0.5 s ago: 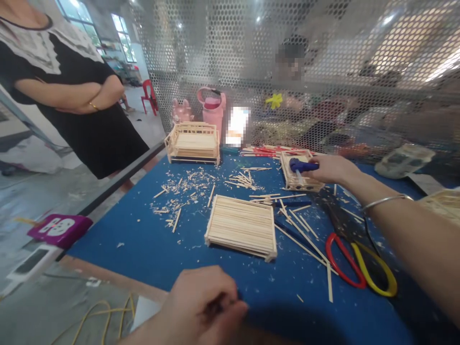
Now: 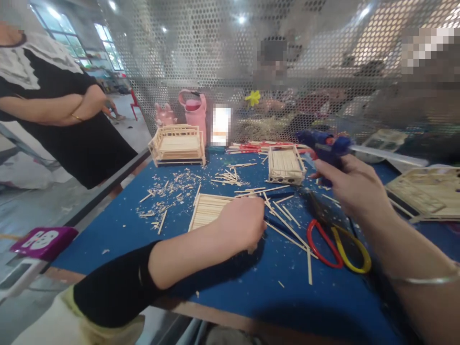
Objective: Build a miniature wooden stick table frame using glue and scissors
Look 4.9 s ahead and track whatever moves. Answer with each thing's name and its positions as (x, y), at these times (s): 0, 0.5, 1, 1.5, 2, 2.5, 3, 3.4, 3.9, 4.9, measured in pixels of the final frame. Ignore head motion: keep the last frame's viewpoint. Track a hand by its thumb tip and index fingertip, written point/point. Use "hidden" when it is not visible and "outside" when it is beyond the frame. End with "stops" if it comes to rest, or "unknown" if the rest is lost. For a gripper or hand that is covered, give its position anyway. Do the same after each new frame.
blue hot glue gun: (327, 147) (298, 194) (298, 196) (295, 197) (303, 195) (312, 222) (311, 214) (311, 207) (299, 199) (305, 205)
short wooden stick: hidden (182, 175) (189, 179) (190, 180) (187, 178) (188, 184) (189, 184) (188, 184) (205, 195) (209, 199)
left hand: (263, 222)/(257, 218) (188, 177)/(186, 168) (190, 186)/(191, 178) (192, 187)/(192, 179) (190, 186)/(189, 177) (193, 180)/(190, 167) (194, 186)/(189, 168) (191, 185)/(192, 168) (201, 204)/(212, 179) (205, 207)/(219, 183)
right hand: (313, 162)/(310, 163) (306, 203)/(301, 210) (298, 204)/(312, 226) (297, 206)/(313, 228) (305, 205)/(312, 223) (315, 231)/(317, 244) unknown

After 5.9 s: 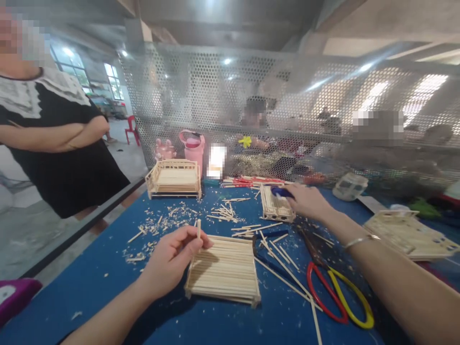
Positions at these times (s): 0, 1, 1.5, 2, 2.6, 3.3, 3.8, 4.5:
blue hot glue gun: (285, 193) (291, 201) stops
slatted wooden stick table frame: (224, 269) (224, 269) (224, 269) (224, 269) (228, 267) (241, 309) (249, 327) (251, 330)
short wooden stick: (198, 236) (268, 268) (264, 267) (261, 268) (260, 265) (253, 255) (248, 263) (251, 265)
left hand: (202, 238)/(206, 244) (246, 237)/(248, 227) (246, 242)/(245, 245) (246, 244)/(245, 246) (252, 238)/(252, 241) (238, 261)/(229, 270) (222, 237)/(224, 242) (234, 253)/(229, 259)
right hand: (287, 197)/(280, 192) (265, 260)/(278, 273) (261, 258)/(275, 272) (257, 261)/(273, 270) (258, 263)/(277, 274) (275, 245)/(274, 259) (267, 258)/(265, 269) (271, 266)/(271, 274)

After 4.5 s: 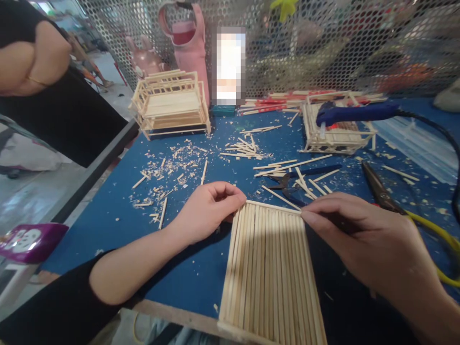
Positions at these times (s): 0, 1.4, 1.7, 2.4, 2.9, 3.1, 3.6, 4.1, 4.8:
slatted wooden stick table frame: (272, 273) (272, 274) (273, 275) (261, 263) (252, 219) (257, 186) (247, 183) (234, 178) (251, 197)
short wooden stick: (274, 208) (254, 204) (255, 204) (265, 204) hidden hidden hidden hidden hidden
left hand: (250, 198)/(243, 204) (231, 204)/(228, 166) (231, 209)/(230, 166) (195, 213)/(190, 240) (205, 247)/(205, 245) (217, 192)/(214, 180) (208, 159)/(210, 153) (202, 166)/(200, 154) (222, 180)/(217, 157)
right hand: (308, 212)/(304, 221) (285, 259)/(261, 206) (279, 255)/(260, 203) (315, 227)/(280, 202) (310, 242)/(316, 232) (315, 248)/(321, 223) (276, 217)/(277, 213) (277, 207)/(262, 194) (333, 151)/(310, 158)

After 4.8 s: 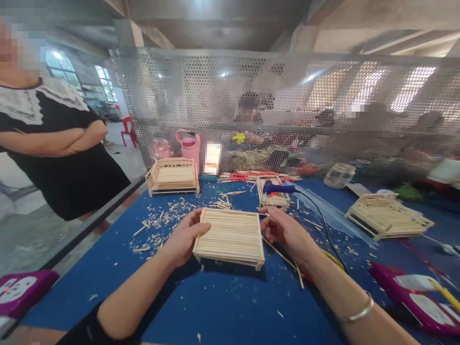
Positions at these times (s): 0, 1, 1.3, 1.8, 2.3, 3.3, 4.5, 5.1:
slatted wooden stick table frame: (230, 237) (228, 233) (226, 253) (225, 252) (228, 252) (238, 249) stops
left hand: (213, 222)/(210, 210) (214, 227)/(205, 219) (200, 247)/(190, 234) (204, 267)/(186, 242) (215, 269)/(192, 237) (231, 291)/(225, 262) (221, 283)/(221, 278) (219, 281)/(217, 271)
right hand: (264, 209)/(258, 212) (268, 216)/(259, 229) (257, 233)/(254, 251) (256, 249)/(244, 223) (271, 217)/(255, 214) (253, 246)/(257, 262) (261, 271)/(264, 277) (275, 248)/(276, 257)

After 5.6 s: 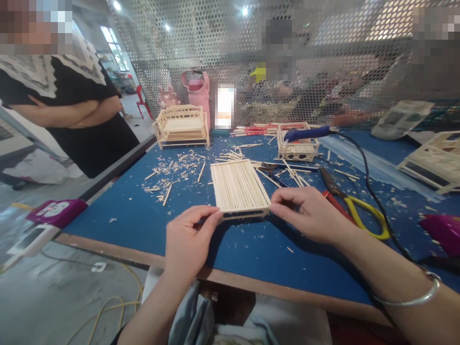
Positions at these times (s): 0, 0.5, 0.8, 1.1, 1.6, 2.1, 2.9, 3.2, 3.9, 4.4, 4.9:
slatted wooden stick table frame: (240, 187) (238, 187) (240, 188) (240, 187) (240, 189) (237, 190) (238, 189) (249, 191) stops
left hand: (218, 211)/(220, 213) (218, 211)/(218, 213) (214, 211)/(213, 205) (221, 214)/(221, 211) (228, 219)/(211, 191) (226, 216)/(228, 192) (208, 185)/(206, 187) (188, 172)/(192, 161) (225, 200)/(233, 166) (219, 181)/(222, 156) (207, 155)/(210, 158)
right hand: (270, 205)/(279, 217) (271, 205)/(280, 214) (268, 217)/(282, 220) (264, 211)/(276, 220) (267, 221)/(259, 180) (246, 236)/(241, 195) (252, 210)/(255, 210) (269, 192)/(260, 196) (245, 219)/(237, 197) (290, 176)/(291, 174) (283, 168)/(278, 160)

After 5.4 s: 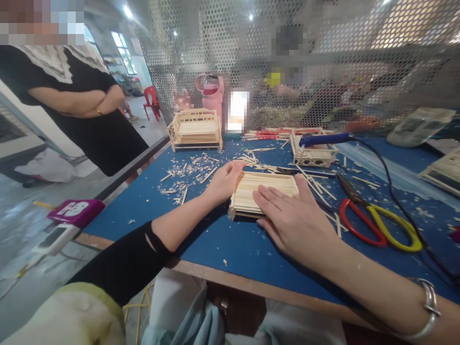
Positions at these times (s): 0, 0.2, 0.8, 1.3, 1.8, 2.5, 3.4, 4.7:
short wooden stick: (209, 175) (209, 175) (209, 175) (209, 175) (209, 175) (209, 175) (233, 168) (232, 169)
left hand: (242, 163)/(248, 168) (235, 154)/(238, 154) (279, 197)/(261, 172) (268, 184)/(247, 162) (207, 125)/(214, 130) (227, 189)/(238, 187) (213, 173)/(224, 170) (228, 172)/(232, 178)
right hand: (262, 215)/(251, 197) (254, 227)/(248, 198) (356, 158)/(349, 135) (280, 191)/(283, 169) (356, 154)/(334, 149) (299, 171)/(299, 180) (226, 160)/(225, 159) (301, 213)/(295, 221)

